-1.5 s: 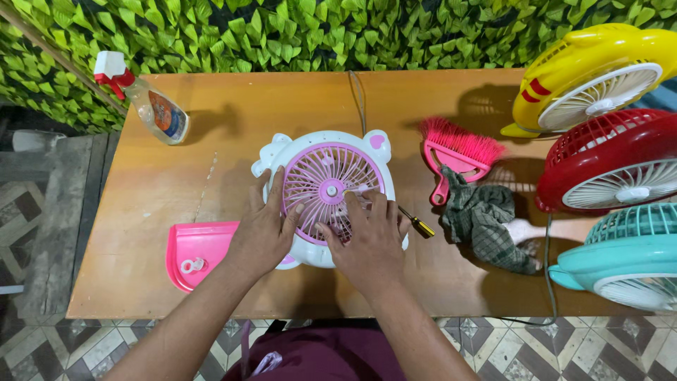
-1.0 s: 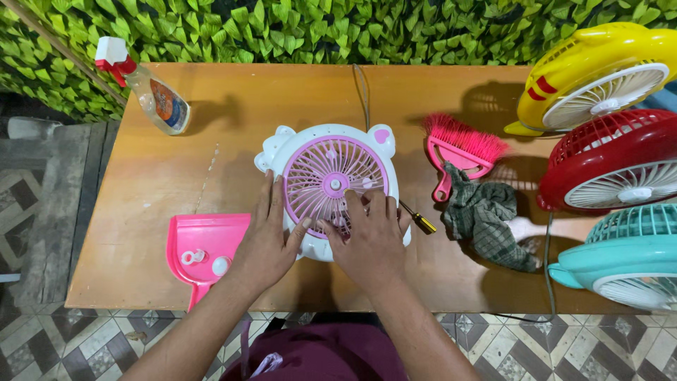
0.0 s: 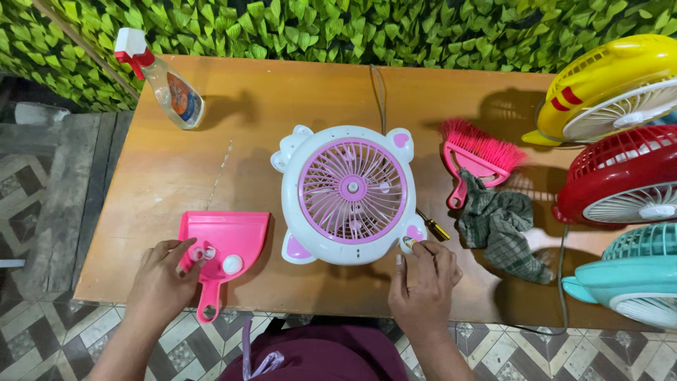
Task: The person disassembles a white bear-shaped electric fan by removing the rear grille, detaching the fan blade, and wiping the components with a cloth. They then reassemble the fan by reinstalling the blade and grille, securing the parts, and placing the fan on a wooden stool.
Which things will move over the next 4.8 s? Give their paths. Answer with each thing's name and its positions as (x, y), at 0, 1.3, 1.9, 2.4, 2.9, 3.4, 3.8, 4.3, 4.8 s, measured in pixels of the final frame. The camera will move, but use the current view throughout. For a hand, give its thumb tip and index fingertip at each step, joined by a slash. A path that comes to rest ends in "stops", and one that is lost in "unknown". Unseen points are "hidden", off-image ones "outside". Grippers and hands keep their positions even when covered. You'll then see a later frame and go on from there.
small white plastic ring: (197, 254) (349, 208) (368, 189) (365, 190) (362, 192) (363, 194) (365, 195) (365, 197) (360, 190)
left hand: (199, 263)/(190, 242) (338, 225)/(342, 203) (358, 207)/(358, 188) (362, 205)/(364, 189) (344, 202)/(324, 170) (350, 202)/(328, 175) (352, 199)/(326, 179) (354, 197)/(325, 180) (302, 220)/(293, 205)
right hand: (400, 261)/(412, 245) (411, 247)/(423, 227) (393, 227)/(396, 202) (379, 223)/(380, 200) (373, 206)/(371, 191) (369, 208)/(375, 203) (371, 211)/(374, 204) (374, 214)/(373, 203) (384, 209)/(383, 194)

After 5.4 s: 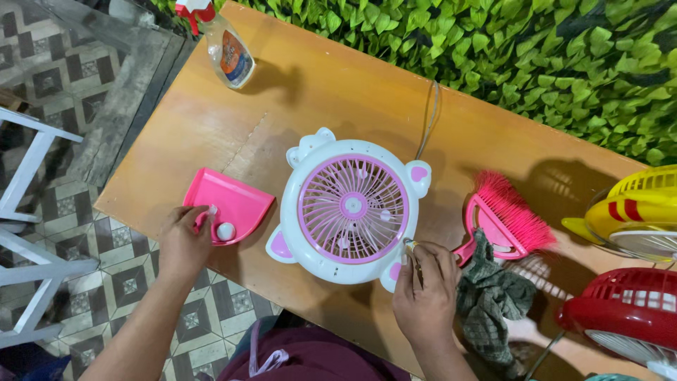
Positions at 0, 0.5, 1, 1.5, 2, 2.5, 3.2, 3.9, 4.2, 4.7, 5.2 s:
yellow and black screwdriver: (441, 279) (441, 279) (441, 279) (441, 279) (441, 279) (441, 279) (441, 279) (454, 277) (477, 230) (378, 190) hidden
small white plastic fastener: (212, 211) (208, 207) (345, 205) (358, 209) (360, 213) (361, 213) (359, 215) (354, 211) (357, 213) (354, 212) hidden
left hand: (208, 217)/(204, 205) (213, 213)/(202, 206) (339, 209)/(341, 199) (346, 218)/(347, 200) (350, 222)/(357, 205) (346, 219)/(352, 205) (348, 220)/(352, 208) (349, 216)/(351, 205) (345, 219)/(352, 204) (342, 224)/(350, 201) (335, 224)/(346, 198)
right hand: (406, 262)/(413, 248) (403, 261)/(409, 249) (399, 249)/(404, 235) (397, 253)/(402, 236) (393, 249)/(398, 233) (364, 220)/(368, 208) (376, 230)/(385, 216) (443, 285)/(458, 279) (479, 239)/(491, 220) (366, 201)/(381, 177) (348, 204)/(366, 199)

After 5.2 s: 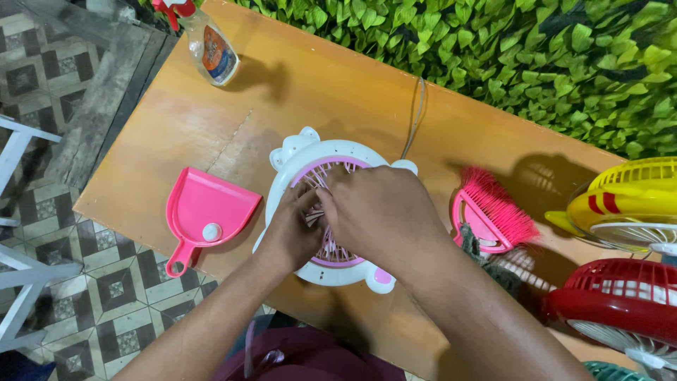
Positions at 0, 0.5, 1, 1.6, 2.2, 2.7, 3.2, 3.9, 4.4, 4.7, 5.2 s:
yellow and black screwdriver: hidden hidden hidden hidden hidden hidden (458, 304) (413, 290) (414, 292) (416, 293) (420, 297)
round white cap: (210, 232) (210, 232) (210, 232) (210, 232) (210, 232) (210, 232) (210, 232) (212, 233) (229, 225) (334, 224) (345, 220)
left hand: (321, 222)/(332, 196) (339, 226)/(338, 198) (332, 222)/(339, 190) (344, 233)/(341, 200) (345, 231)/(348, 201) (327, 232)/(333, 206) (214, 219)/(203, 194) (220, 231)/(215, 219) (234, 224)/(236, 201) (330, 217)/(342, 199) (347, 216)/(357, 199)
right hand: (331, 203)/(350, 197) (330, 227)/(338, 224) (332, 221)/(335, 198) (331, 216)/(332, 199) (340, 229)/(339, 214) (329, 218)/(336, 202) (451, 288)/(462, 284) (407, 291)/(433, 291) (403, 291)/(438, 291) (401, 292)/(434, 290) (411, 292)/(440, 289)

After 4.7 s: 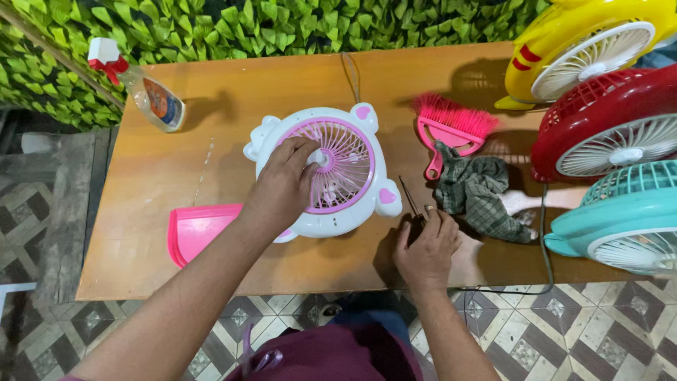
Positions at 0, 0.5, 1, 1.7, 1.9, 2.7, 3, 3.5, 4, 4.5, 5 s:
left hand: (313, 169)/(315, 146) (326, 165)/(328, 145) (316, 173)/(321, 143) (309, 187)/(313, 145) (309, 189)/(309, 148) (305, 185)/(301, 141) (306, 184)/(303, 142) (310, 191)/(304, 143) (309, 188)/(292, 135) stops
right hand: (406, 225)/(430, 208) (412, 216)/(433, 200) (322, 163)/(324, 145) (314, 171)/(327, 143) (322, 175)/(318, 152) (319, 167)/(335, 164) (314, 166)/(324, 155) (326, 164)/(329, 162) (307, 174)/(328, 173) (310, 164)/(336, 172) (307, 171)/(313, 143)

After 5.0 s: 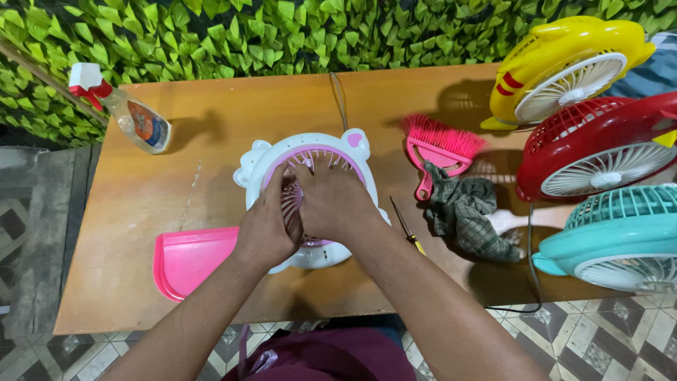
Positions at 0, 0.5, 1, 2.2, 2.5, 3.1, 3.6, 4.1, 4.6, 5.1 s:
white and pink bear-shaped fan: (311, 199) (312, 200) (311, 201) (311, 193) (310, 202) (306, 209) (311, 209) (316, 210) (319, 216) (323, 221)
green checked cloth: (467, 214) (467, 214) (467, 214) (459, 201) (392, 193) (344, 163) (317, 130) (267, 161) (261, 191) (384, 237)
left hand: (298, 214)/(283, 161) (298, 217)/(282, 163) (300, 217)/(280, 162) (260, 212)/(258, 208) (261, 212)/(260, 220) (258, 221)/(250, 239) (260, 225)/(251, 239) (225, 247)/(253, 238) (239, 201)/(247, 220) (245, 197)/(245, 211)
right hand: (296, 198)/(302, 169) (303, 193)/(324, 200) (306, 196)/(322, 202) (462, 227)/(473, 211) (366, 231)/(386, 205) (308, 161)/(313, 151) (305, 125)/(315, 113) (230, 230)/(227, 220) (246, 274)/(240, 265) (385, 262)/(385, 255)

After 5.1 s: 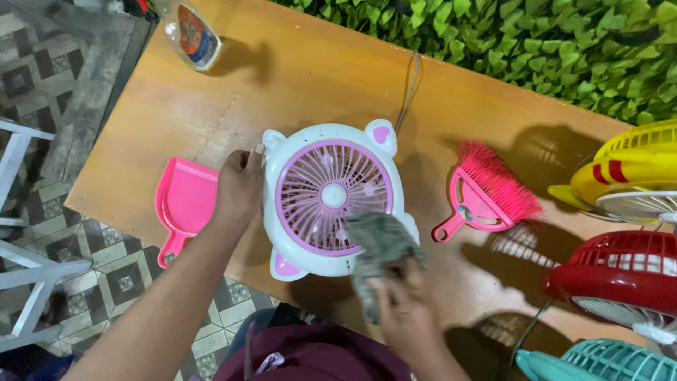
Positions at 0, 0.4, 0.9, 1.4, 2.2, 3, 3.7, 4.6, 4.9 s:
white and pink bear-shaped fan: (333, 199) (320, 194) (318, 195) (318, 204) (298, 187) (283, 157) (276, 181) (290, 199) (303, 190)
green checked cloth: (381, 254) (433, 149) (395, 174) (391, 215) (350, 89) (361, 114) (410, 129) (264, 252) (220, 200)
round white cap: (333, 196) (333, 196) (333, 196) (310, 177) (271, 145) hidden hidden hidden hidden
left hand: (261, 146)/(260, 157) (260, 186)/(261, 181) (257, 170)/(258, 180) (258, 176)/(258, 199) (244, 214)/(235, 176) (246, 167)/(232, 146) (211, 180)/(220, 197) (221, 213)/(244, 213) (185, 217)/(225, 208)
right hand: (371, 279)/(375, 269) (474, 132)/(447, 129) (380, 191)/(390, 186) (384, 234)/(391, 209) (352, 79)/(347, 80) (359, 125)/(355, 118) (416, 147)/(409, 138) (252, 303)/(247, 269) (215, 254)/(209, 231)

